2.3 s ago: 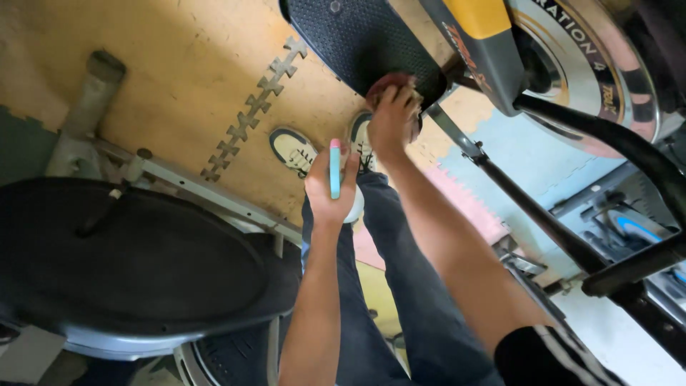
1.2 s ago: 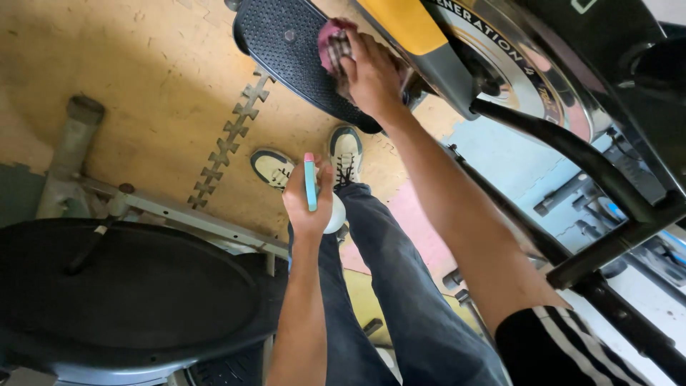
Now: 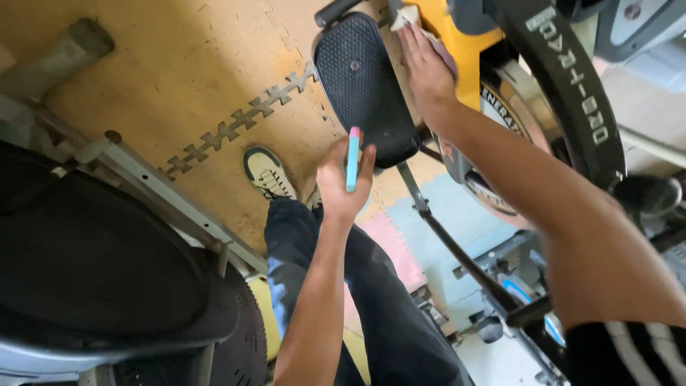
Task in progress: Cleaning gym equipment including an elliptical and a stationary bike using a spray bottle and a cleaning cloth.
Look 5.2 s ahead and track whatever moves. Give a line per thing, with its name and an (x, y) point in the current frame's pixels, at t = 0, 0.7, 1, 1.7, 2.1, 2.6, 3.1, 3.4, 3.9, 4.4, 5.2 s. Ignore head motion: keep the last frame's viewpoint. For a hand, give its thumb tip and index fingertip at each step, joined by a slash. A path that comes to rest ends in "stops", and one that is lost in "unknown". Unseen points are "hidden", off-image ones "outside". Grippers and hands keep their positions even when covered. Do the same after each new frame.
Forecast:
spray bottle with teal and pink trigger: (352, 172) (354, 165) (362, 178) (379, 222) (405, 224) (429, 196) (421, 163) (454, 156) (520, 151) (569, 135) outside
pink patterned cleaning cloth: (423, 38) (431, 75) outside (435, 49) (463, 136) (459, 95) (450, 136) (450, 158) (436, 159) (425, 147) (610, 123)
left hand: (372, 149)/(360, 138) (375, 140)/(359, 131) (381, 159)/(367, 149) (403, 195)/(392, 181) (431, 191)/(421, 176) (461, 168)/(458, 148) (456, 149)/(449, 130) (481, 152)/(480, 130) (539, 150)/(536, 131) (585, 125)/(580, 111) outside
right hand: (423, 71)/(406, 40) (443, 106)/(420, 82) (413, 40)/(396, 7) (438, 87)/(428, 54) (449, 153)/(482, 127) (426, 121)/(470, 89) (433, 141)/(474, 137) (443, 160)/(471, 150) (452, 153)/(449, 153) (447, 143)/(452, 141) (575, 101)/(627, 85)

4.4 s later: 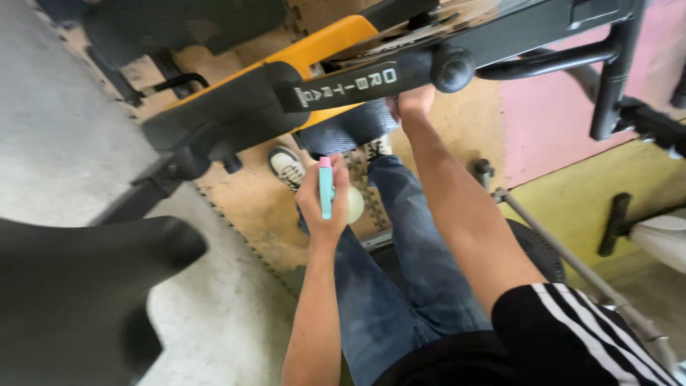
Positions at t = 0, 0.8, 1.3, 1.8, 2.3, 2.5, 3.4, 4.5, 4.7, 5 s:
spray bottle with teal and pink trigger: (338, 197) (258, 238) (244, 235) (221, 269) (240, 238) (248, 237) (340, 195) (392, 130) (399, 121) (408, 116)
pink patterned cleaning cloth: (392, 105) (368, 73) (300, 92) (292, 99) (308, 133) (354, 114) (374, 105) hidden hidden hidden
left hand: (340, 170)/(335, 161) (276, 198)/(275, 184) (261, 206)/(262, 187) (237, 208)/(239, 193) (258, 204)/(254, 193) (268, 203)/(262, 187) (360, 163)/(356, 152) (415, 116)/(415, 102) (421, 111)/(420, 97) (427, 104)/(424, 97)
right hand: (397, 79)/(399, 69) (343, 108)/(339, 61) (300, 117)/(270, 95) (295, 128)/(265, 92) (306, 157)/(293, 122) (330, 138)/(345, 98) (369, 111)/(373, 91) (438, 64)/(430, 59) (436, 68)/(429, 63) (407, 66)/(404, 60)

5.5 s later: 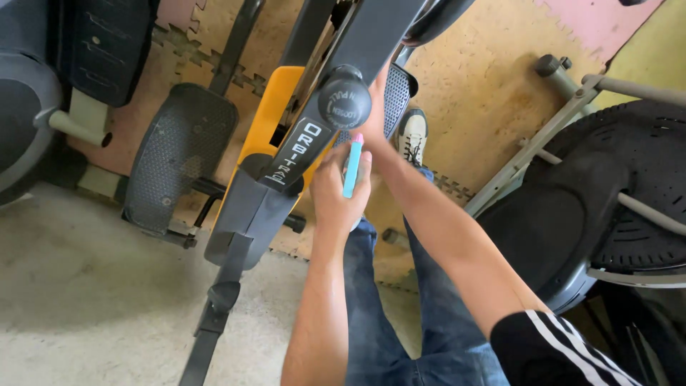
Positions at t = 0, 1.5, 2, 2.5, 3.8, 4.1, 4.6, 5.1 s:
spray bottle with teal and pink trigger: (352, 182) (411, 118) (406, 110) (397, 173) (435, 194) (401, 202) (385, 247) (382, 273)
pink patterned cleaning cloth: hidden hidden hidden (415, 87) outside outside outside (383, 9)
left hand: (367, 153)/(360, 139) (407, 60)/(402, 57) (415, 79)/(413, 79) (412, 142)/(405, 139) (479, 126)/(464, 118) (432, 146)/(420, 138) (407, 203)/(396, 194) (396, 222)/(385, 211)
right hand: (345, 82)/(371, 50) (416, 15)/(412, 4) (406, 42)/(405, 30) (412, 77)/(407, 72) outside (419, 62)/(409, 33) (442, 31)/(424, 14) (390, 76)/(348, 45)

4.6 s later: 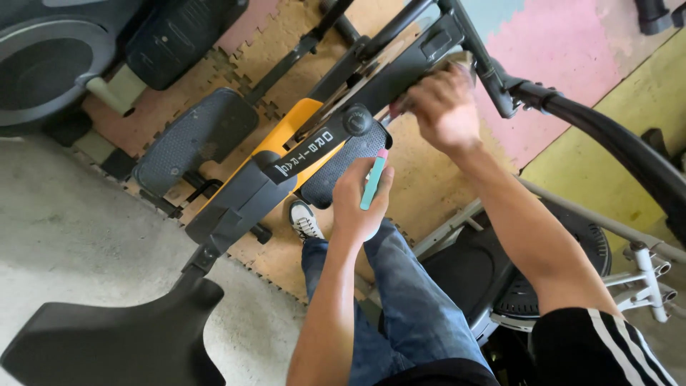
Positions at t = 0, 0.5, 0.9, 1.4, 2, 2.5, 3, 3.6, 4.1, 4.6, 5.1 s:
spray bottle with teal and pink trigger: (371, 193) (368, 202) (377, 223) (370, 265) (344, 327) (333, 336) outside outside outside outside outside
pink patterned cleaning cloth: (437, 80) (390, 83) (403, 58) (412, 72) (361, 112) (371, 113) (319, 233) (105, 379) (124, 365) (120, 368) outside
black and yellow Orbitrac elliptical bike: (309, 150) (309, 150) (309, 150) (309, 150) (309, 150) (309, 150) (309, 150) (309, 150) (315, 144) (318, 141) (324, 176)
left hand: (388, 168)/(383, 165) (383, 172)/(377, 168) (386, 187)/(381, 185) (380, 225)/(375, 216) (350, 290)/(343, 277) (332, 299)/(327, 289) outside outside outside outside/(132, 376) outside
right hand: (418, 102)/(411, 90) (385, 119)/(369, 94) (388, 90)/(378, 60) (412, 106)/(391, 72) (334, 131)/(337, 114) (330, 143)/(332, 132) (296, 219)/(298, 222) outside/(72, 348) outside/(91, 322) outside/(127, 329) outside

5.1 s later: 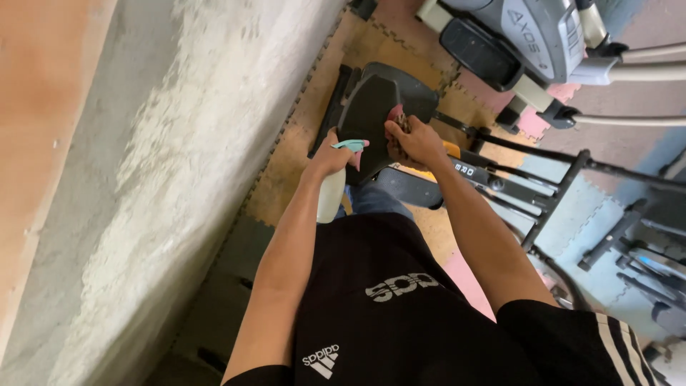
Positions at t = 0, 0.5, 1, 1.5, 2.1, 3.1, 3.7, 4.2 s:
spray bottle with teal and pink trigger: (334, 182) (319, 208) (320, 207) (317, 221) (315, 214) (357, 206) (449, 286) (497, 321)
pink patterned cleaning cloth: (400, 135) (381, 156) (383, 153) (377, 165) (373, 160) (430, 231) (475, 315) (514, 328)
black and yellow Orbitrac elliptical bike: (461, 168) (448, 177) (451, 173) (449, 176) (446, 175) (438, 172) stops
left hand: (353, 150)/(345, 136) (342, 174)/(330, 160) (339, 171)/(333, 155) (329, 190)/(312, 164) (331, 178)/(313, 160) (375, 201)/(389, 184) (478, 299)/(480, 287) (523, 335)/(521, 323)
right hand: (388, 125)/(405, 130) (367, 145)/(387, 149) (370, 142)/(388, 141) (363, 154)/(382, 150) (357, 149)/(375, 146) (427, 219)/(439, 205) (481, 302)/(495, 293) (513, 320)/(526, 304)

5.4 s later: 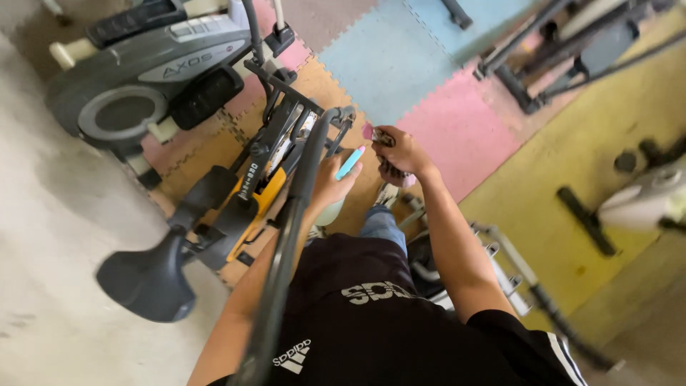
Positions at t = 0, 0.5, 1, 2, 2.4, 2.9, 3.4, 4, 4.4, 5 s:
spray bottle with teal and pink trigger: (339, 187) (366, 136) (345, 73) (353, 76) (341, 85) (335, 91) (338, 97) (384, 140) (404, 153) (409, 138)
pink patterned cleaning cloth: (388, 157) (404, 88) (356, 41) (322, 46) (307, 72) (285, 90) (289, 96) (339, 123) (355, 128) (372, 108)
black and yellow Orbitrac elliptical bike: (252, 177) (252, 177) (252, 177) (252, 177) (252, 177) (252, 177) (253, 181) (282, 197) (295, 200) (319, 187)
left hand: (359, 164)/(358, 155) (374, 100)/(362, 86) (339, 43)/(310, 33) (321, 67)/(303, 87) (311, 81)/(299, 102) (317, 96)/(311, 127) (317, 99)/(314, 123) (363, 139)/(360, 154) (379, 145)/(376, 161) (397, 143)/(390, 149)
right hand: (376, 146)/(377, 131) (390, 82)/(385, 68) (339, 38)/(331, 29) (304, 47)/(308, 52) (286, 66)/(289, 73) (270, 94)/(279, 96) (271, 98)/(281, 104) (323, 122)/(331, 130) (337, 128)/(344, 134) (370, 116)/(347, 108)

